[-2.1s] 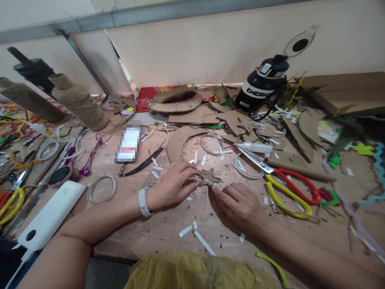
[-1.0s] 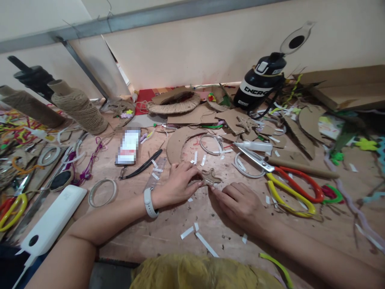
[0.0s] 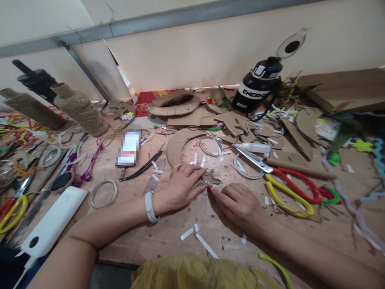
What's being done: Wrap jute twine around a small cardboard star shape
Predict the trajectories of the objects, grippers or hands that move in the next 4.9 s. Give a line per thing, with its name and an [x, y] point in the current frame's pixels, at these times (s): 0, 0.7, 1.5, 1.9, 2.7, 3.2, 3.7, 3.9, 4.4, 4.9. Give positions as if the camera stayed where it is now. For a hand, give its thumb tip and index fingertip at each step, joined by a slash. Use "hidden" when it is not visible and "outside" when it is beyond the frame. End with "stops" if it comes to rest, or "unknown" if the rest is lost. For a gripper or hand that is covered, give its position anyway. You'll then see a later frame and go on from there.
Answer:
small cardboard star with jute twine: [209, 178] [212, 181] [215, 187] stops
left hand: [206, 186]/[207, 170] [214, 192]/[214, 173] [214, 206]/[218, 178] stops
right hand: [217, 195]/[210, 191] [217, 195]/[216, 200] [222, 195]/[219, 180] [221, 195]/[217, 183] [227, 184]/[224, 177] [221, 183]/[220, 181] [220, 182]/[220, 183] [221, 183]/[220, 181] [218, 190]/[216, 183] [220, 189]/[215, 182]

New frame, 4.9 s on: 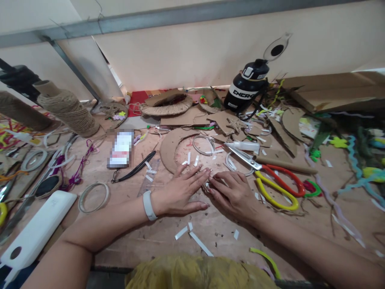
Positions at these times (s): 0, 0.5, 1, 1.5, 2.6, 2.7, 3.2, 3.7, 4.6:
small cardboard star with jute twine: [208, 187] [206, 184] [203, 178] [203, 177] [203, 178] [204, 177] [203, 175] [202, 175] [199, 176]
left hand: [208, 209]/[211, 173] [202, 193]/[206, 177] [199, 190]/[205, 186] [200, 190]/[203, 186] [201, 191]/[202, 189] [201, 191]/[202, 189] [200, 191]/[202, 191] [198, 190]/[202, 190] [196, 184]/[198, 182]
right hand: [213, 187]/[208, 181] [216, 191]/[213, 186] [213, 193]/[209, 194] [213, 193]/[209, 191] [213, 189]/[209, 189] [214, 188]/[210, 188] [209, 180]/[206, 184] [206, 178]/[204, 182] [202, 179]/[202, 181]

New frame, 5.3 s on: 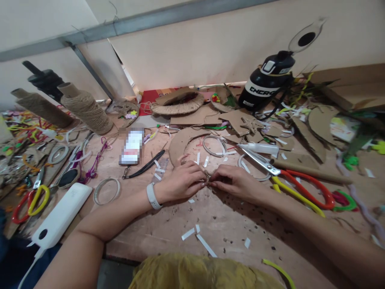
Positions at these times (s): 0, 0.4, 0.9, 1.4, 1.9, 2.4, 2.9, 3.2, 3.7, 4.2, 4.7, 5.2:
right hand: [211, 183]/[211, 183] [212, 181]/[211, 183] [211, 182]/[211, 182] [211, 182]/[209, 182] [217, 179]/[211, 176] [218, 181]/[209, 180] [216, 180]/[211, 181] [214, 169]/[212, 169] [206, 167]/[209, 170] [209, 167]/[213, 170] [206, 169]/[211, 173] [206, 169]/[211, 173]

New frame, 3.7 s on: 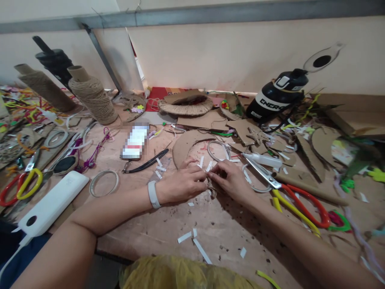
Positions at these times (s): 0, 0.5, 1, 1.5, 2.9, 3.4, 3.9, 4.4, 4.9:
left hand: [205, 187]/[203, 188] [205, 188]/[203, 190] [204, 189]/[201, 191] [204, 190]/[201, 191] [205, 187]/[203, 184] [205, 186]/[203, 182] [204, 184]/[204, 181] [205, 185]/[206, 183] [205, 185]/[207, 182]
right hand: [209, 172]/[212, 175] [212, 172]/[216, 175] [209, 174]/[213, 178] [209, 173]/[214, 178] [209, 184]/[210, 185] stops

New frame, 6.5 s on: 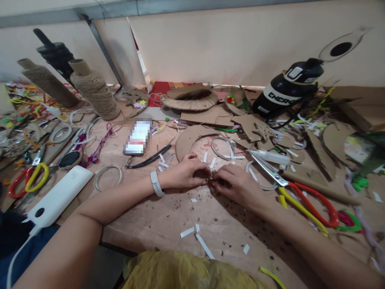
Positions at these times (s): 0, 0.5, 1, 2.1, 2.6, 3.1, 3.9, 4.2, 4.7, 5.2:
small cardboard star with jute twine: [211, 179] [210, 179] [211, 177] [217, 181] stops
left hand: [207, 183]/[209, 179] [206, 183]/[210, 177] [208, 183]/[209, 177] [213, 179]/[210, 176] [213, 182]/[208, 177] [214, 191]/[209, 183] [213, 186]/[210, 186] stops
right hand: [214, 180]/[214, 182] [212, 181]/[210, 180] [217, 189]/[210, 189] [226, 191]/[228, 193] [226, 189]/[227, 191] [229, 187]/[229, 189] [225, 191]/[221, 187] [223, 193]/[217, 191] [229, 194]/[230, 201] [227, 189]/[227, 193]

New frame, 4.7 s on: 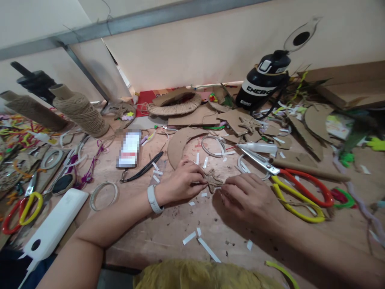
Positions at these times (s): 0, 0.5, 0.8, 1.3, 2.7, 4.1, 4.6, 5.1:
left hand: [208, 185]/[205, 186] [208, 185]/[206, 186] [209, 186]/[205, 187] [209, 186]/[206, 186] [208, 186]/[205, 185] [208, 190]/[214, 190] stops
right hand: [223, 192]/[225, 199] [221, 186]/[223, 191] [221, 189]/[223, 195] [220, 189]/[223, 193] [219, 193]/[212, 193] [219, 194]/[211, 192] [218, 195]/[216, 193] [226, 191]/[220, 195]

